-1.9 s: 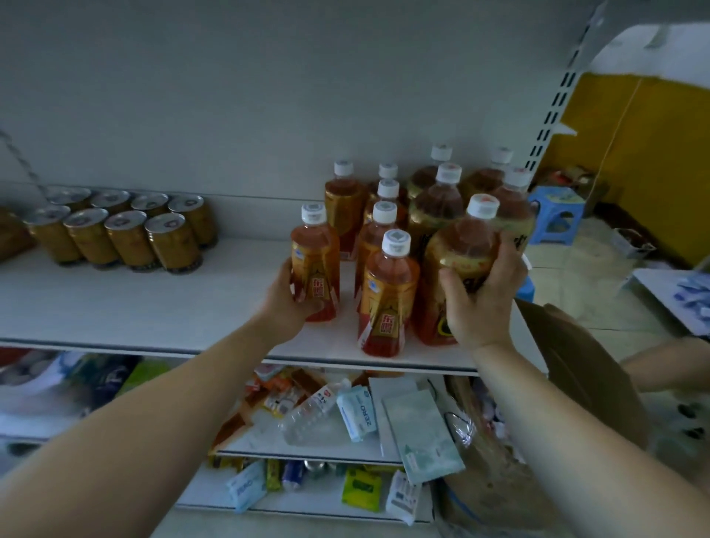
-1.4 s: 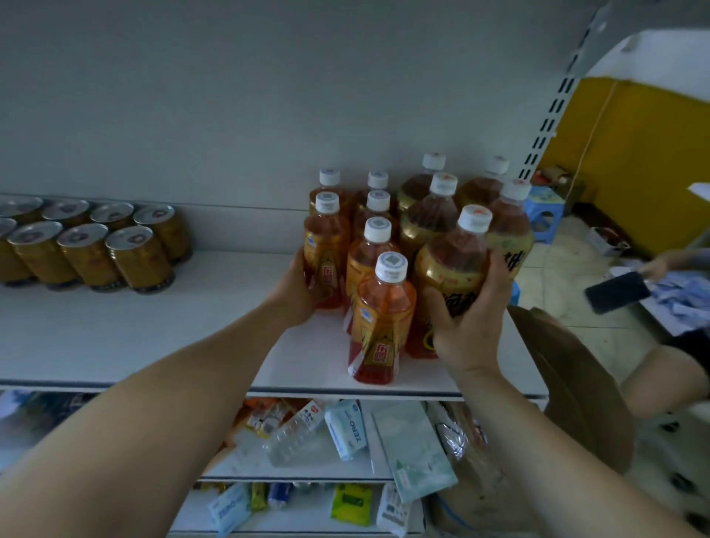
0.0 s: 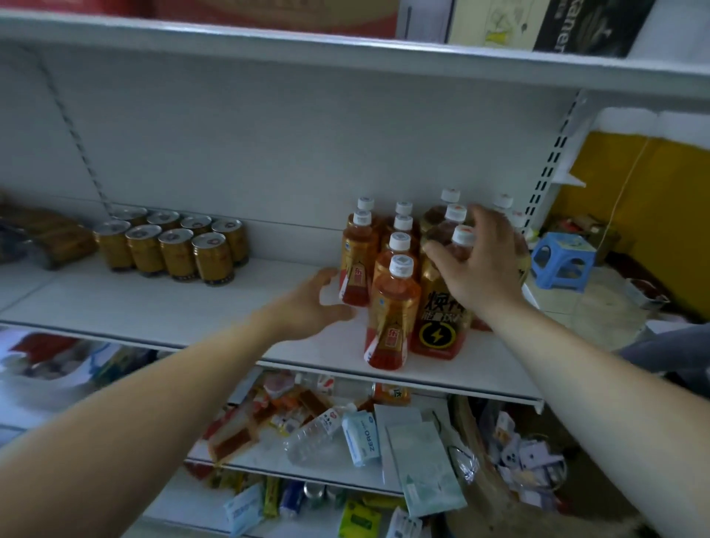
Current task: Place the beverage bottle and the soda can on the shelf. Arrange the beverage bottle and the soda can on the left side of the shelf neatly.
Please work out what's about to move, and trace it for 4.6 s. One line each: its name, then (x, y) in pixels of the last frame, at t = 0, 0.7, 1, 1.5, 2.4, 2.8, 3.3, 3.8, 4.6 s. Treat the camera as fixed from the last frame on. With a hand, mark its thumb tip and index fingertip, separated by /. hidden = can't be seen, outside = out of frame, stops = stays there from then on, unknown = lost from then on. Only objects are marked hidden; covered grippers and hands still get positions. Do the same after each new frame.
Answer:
left hand: (358, 306)/(339, 264) outside outside outside outside outside outside outside outside
right hand: (426, 243)/(465, 206) outside outside outside outside outside outside outside outside

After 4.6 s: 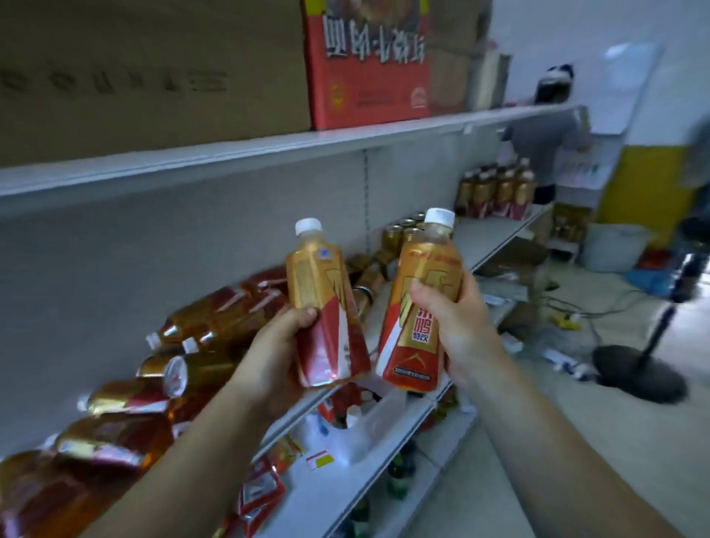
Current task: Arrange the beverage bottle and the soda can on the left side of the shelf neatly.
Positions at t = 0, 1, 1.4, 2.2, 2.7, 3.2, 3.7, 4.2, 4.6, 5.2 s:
small orange drink bottle: (324, 308) (600, 199) (599, 181) (537, 188) (527, 189) (525, 186) (523, 185) (523, 185) (523, 185) hidden
small orange drink bottle: (420, 305) (664, 198) (646, 172) (560, 184) (550, 188) (560, 184) (539, 194) (531, 196) (524, 196) (546, 193)
left hand: (319, 317)/(339, 307) (603, 205)/(588, 199) (600, 188)/(581, 179) (531, 204)/(512, 198) (519, 207)/(497, 200) (513, 206)/(493, 198) (501, 236)/(479, 233) (501, 235)/(479, 232) (501, 235)/(479, 232) (522, 203)/(498, 198)
right hand: (405, 288)/(424, 266) (657, 182)/(666, 177) (633, 163)/(642, 156) (548, 185)/(553, 173) (542, 193)/(539, 181) (552, 189)/(547, 178) (527, 200)/(533, 188) (523, 211)/(531, 193) (519, 213)/(535, 195) (525, 177)/(512, 168)

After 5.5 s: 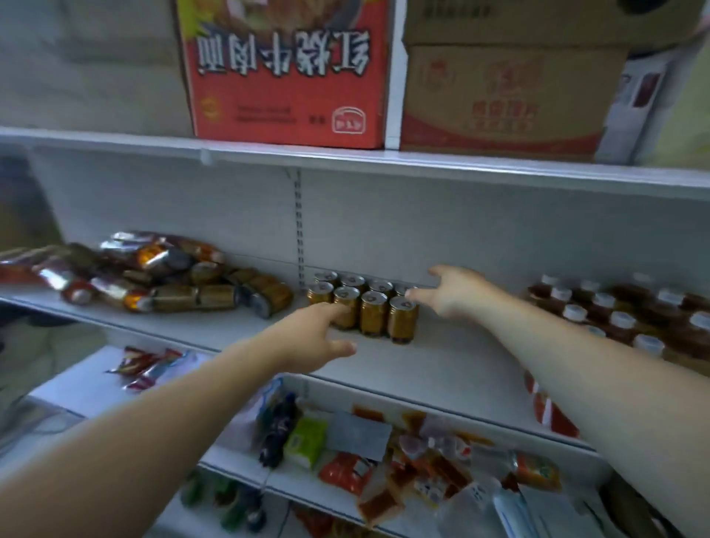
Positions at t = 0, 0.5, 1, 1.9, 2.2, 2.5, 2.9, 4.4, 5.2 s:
small orange drink bottle: hidden outside outside outside outside outside outside (245, 352) (441, 342)
small orange drink bottle: hidden (133, 254) (133, 254) (133, 254) (121, 254) (127, 253) (107, 221) (340, 475) (513, 377)
left hand: (359, 344)/(349, 301) (105, 314)/(117, 276) (40, 284)/(48, 259) (7, 248)/(6, 240) (5, 268)/(5, 252) outside outside (243, 354)/(285, 366) (446, 363)/(439, 330)
right hand: (401, 288)/(429, 264) (128, 249)/(164, 235) (76, 232)/(106, 223) (103, 234)/(134, 227) (93, 236)/(120, 234) (102, 257)/(123, 237) (86, 221)/(108, 200) (280, 421)/(320, 414) (479, 346)/(534, 337)

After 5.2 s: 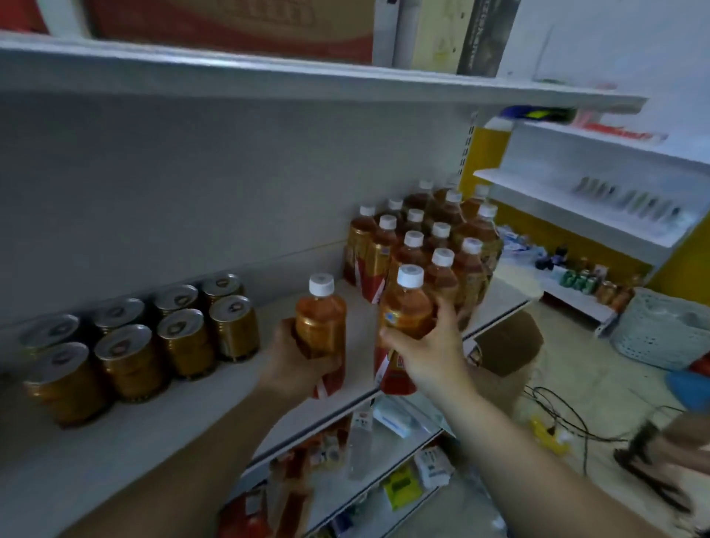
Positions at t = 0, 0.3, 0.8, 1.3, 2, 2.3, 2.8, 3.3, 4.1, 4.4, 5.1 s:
small orange drink bottle: (321, 336) (335, 322) (345, 291) (341, 262) (336, 249) stops
small orange drink bottle: (404, 331) (419, 331) (419, 324) (419, 320) (365, 292) (357, 278) (358, 268) stops
left hand: (341, 357)/(305, 321) (361, 350)/(319, 316) (372, 324)/(325, 288) (359, 293)/(329, 264) (326, 392)/(285, 357) (314, 396)/(281, 359) (314, 397)/(280, 358) (310, 396)/(278, 358) (163, 454)/(126, 403) outside outside
right hand: (378, 324)/(418, 284) (398, 339)/(430, 294) (404, 337)/(432, 287) (403, 339)/(434, 285) (348, 314)/(388, 265) (338, 298)/(383, 261) (353, 294)/(385, 262) (340, 307)/(374, 269) (227, 360)/(240, 314) outside/(18, 365) outside

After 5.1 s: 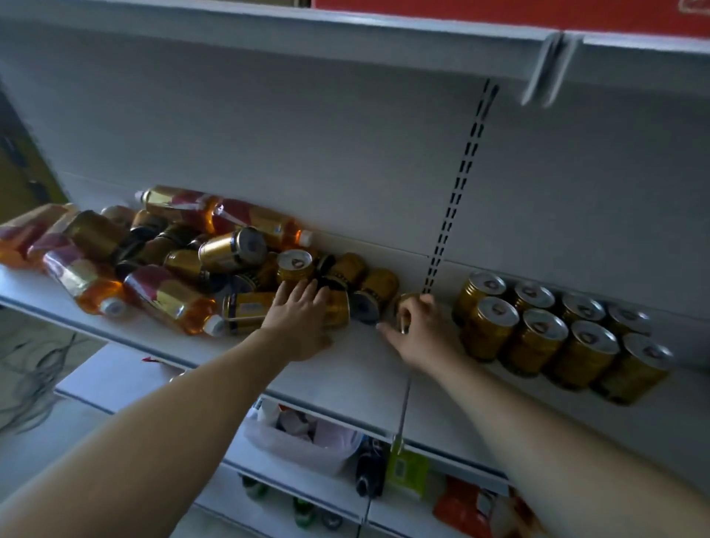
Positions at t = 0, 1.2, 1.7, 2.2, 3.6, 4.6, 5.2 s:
gold soda can: (322, 308) (493, 407) (557, 412) (493, 373) (494, 364) stops
gold soda can: (408, 314) (589, 441) (667, 452) (550, 382) stops
gold soda can: (251, 312) (251, 312) (251, 312) (251, 312) (265, 311) (336, 334) (448, 411)
gold soda can: (374, 294) (374, 294) (374, 294) (374, 294) (375, 291) (402, 359) (545, 450)
left hand: (331, 332)/(328, 279) (501, 429)/(501, 374) (565, 438)/(561, 380) (498, 402)/(489, 345) (252, 318)/(259, 274) (330, 351)/(320, 330) (451, 451)/(454, 394)
right hand: (378, 328)/(398, 312) (557, 432)/(616, 411) (628, 461)/(675, 415) (528, 399)/(554, 359) (355, 299)/(382, 290) (363, 377)/(411, 340) (505, 459)/(578, 425)

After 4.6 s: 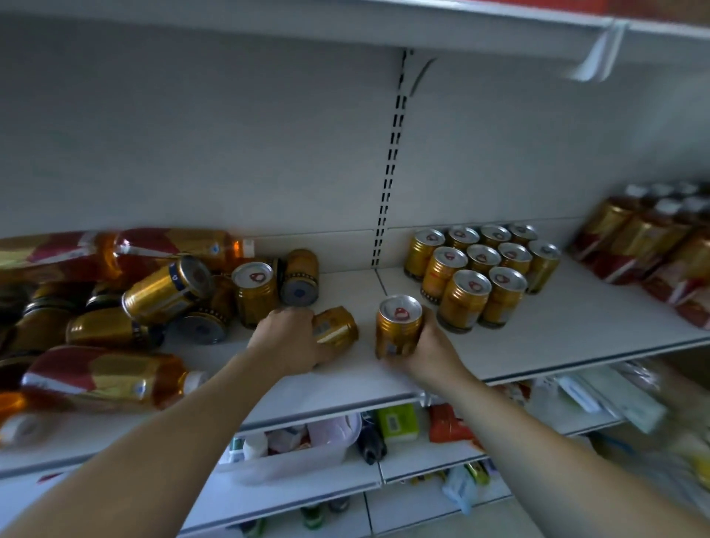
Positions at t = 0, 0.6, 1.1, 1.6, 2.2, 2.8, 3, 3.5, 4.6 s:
gold soda can: (328, 332) (463, 351) (571, 326) (539, 293) hidden hidden hidden hidden hidden
gold soda can: (398, 327) (529, 344) (590, 317) (553, 288) (562, 280) stops
small orange drink bottle: outside outside outside outside outside outside outside outside (146, 327)
gold soda can: outside outside outside outside outside outside outside outside (292, 412)
left hand: (338, 349)/(312, 335) (483, 378)/(464, 334) (581, 345)/(553, 289) (540, 306)/(522, 260) (455, 311)/(409, 266) outside outside outside (89, 446)/(149, 358)
right hand: (377, 358)/(401, 308) (514, 364)/(547, 316) (585, 336)/(604, 294) (556, 307)/(562, 270) (479, 269)/(471, 230) outside outside outside (231, 382)/(281, 350)

